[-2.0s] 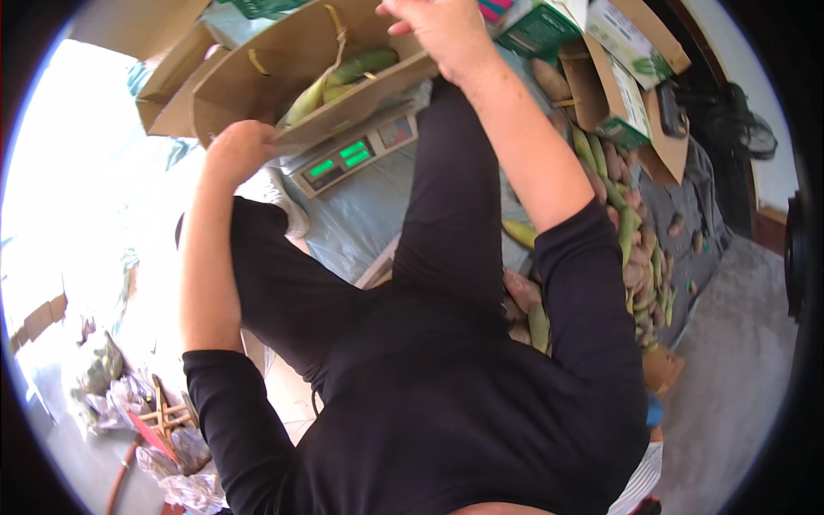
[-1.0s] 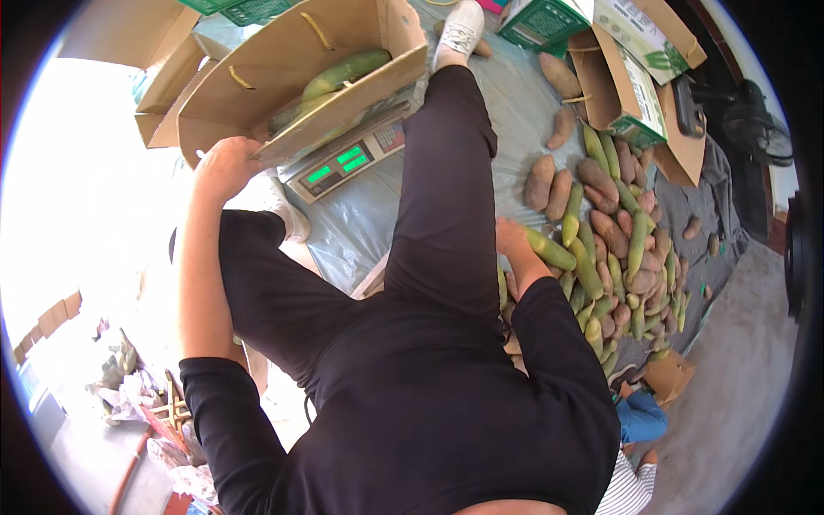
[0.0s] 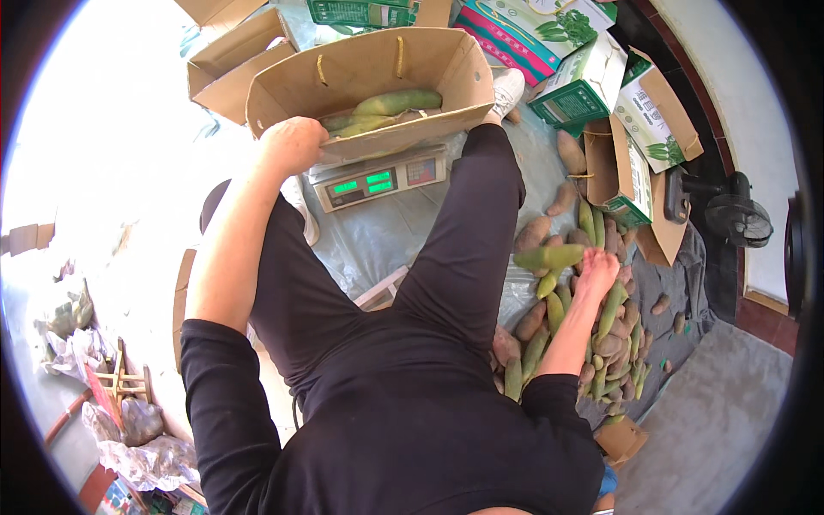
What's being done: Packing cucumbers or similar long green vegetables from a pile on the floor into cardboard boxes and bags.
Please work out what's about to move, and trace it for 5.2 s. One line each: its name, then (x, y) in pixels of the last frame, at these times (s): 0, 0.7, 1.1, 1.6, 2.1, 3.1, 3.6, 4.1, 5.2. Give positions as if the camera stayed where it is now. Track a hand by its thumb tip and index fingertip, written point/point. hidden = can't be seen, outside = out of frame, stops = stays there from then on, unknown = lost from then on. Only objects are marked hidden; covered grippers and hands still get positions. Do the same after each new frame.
brown cardboard box with rope handles: (369, 93) (366, 94) (361, 92) (365, 107) (387, 109) (375, 90) (365, 95) (363, 95) (381, 104)
long green radish: (547, 257) (402, 32) (347, 102) stops
plump green radish: hidden hidden hidden (483, 328) (483, 328) (517, 278) (536, 248) (504, 59) (412, 93)
left hand: (315, 154)/(315, 147) (313, 155)/(312, 148) (312, 152)/(310, 148) (308, 147)/(302, 141) (321, 146)/(324, 137) (319, 155)/(318, 147) (321, 157)/(320, 146) (317, 156)/(320, 145) (310, 146)/(321, 132)
right hand: (599, 253)/(607, 252) outside (470, 69)/(469, 59) (563, 238)/(565, 234) (492, 324)/(497, 321) (473, 307)/(479, 302) (536, 255)/(552, 244) (518, 65)/(543, 31) (539, 282)/(543, 273)

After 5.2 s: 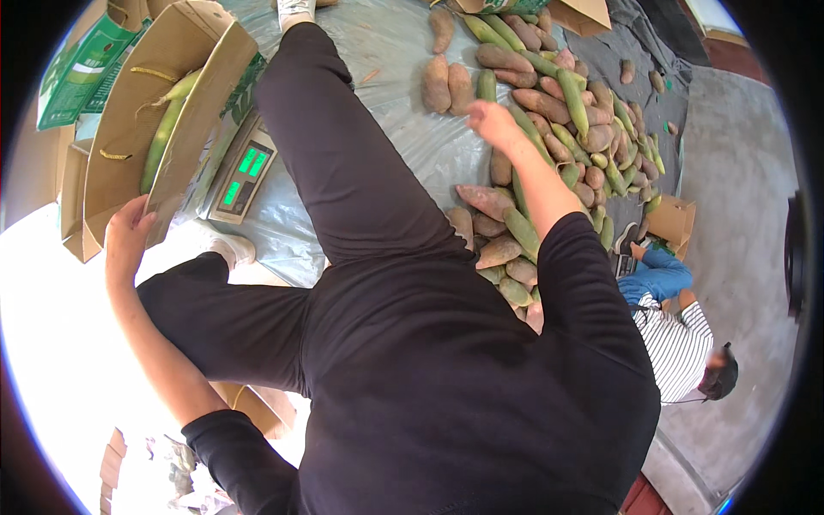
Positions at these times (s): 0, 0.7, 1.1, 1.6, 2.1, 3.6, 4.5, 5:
brown cardboard box with rope handles: (167, 126) (161, 138) (156, 134) (146, 131) (147, 134) (164, 121) (167, 135) (160, 133)
green radish: (523, 232) (514, 234) (515, 224) outside (95, 140) hidden (164, 158) (164, 158)
green radish: hidden hidden hidden hidden hidden hidden (567, 175) (570, 158)
right hand: (469, 122)/(468, 110) (513, 226)/(519, 207) (506, 207)/(515, 184) (386, 1)/outside (100, 158)/(70, 130) (565, 187)/(569, 181) (569, 177)/(570, 182) (591, 139)/(590, 140)

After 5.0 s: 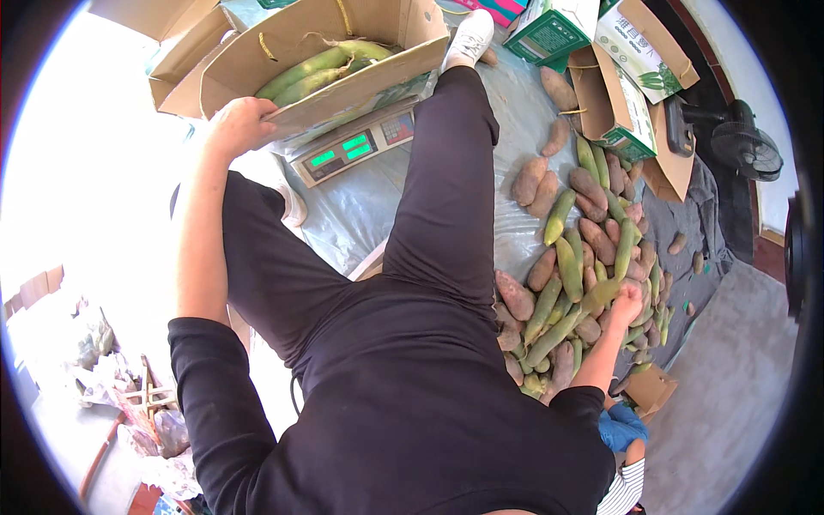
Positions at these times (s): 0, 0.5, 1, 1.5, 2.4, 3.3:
green radish: (600, 295) (572, 39) (338, 45) stops
left hand: (266, 129)/(271, 113) (272, 127)/(274, 111) (265, 129)/(267, 111) (267, 123)/(269, 105) (262, 110)/(254, 97) (200, 92)/(184, 103)
right hand: (624, 288)/(623, 288) (644, 45)/(639, 40) outside (505, 172)/(504, 169) (468, 239)/(472, 239) (445, 1)/outside

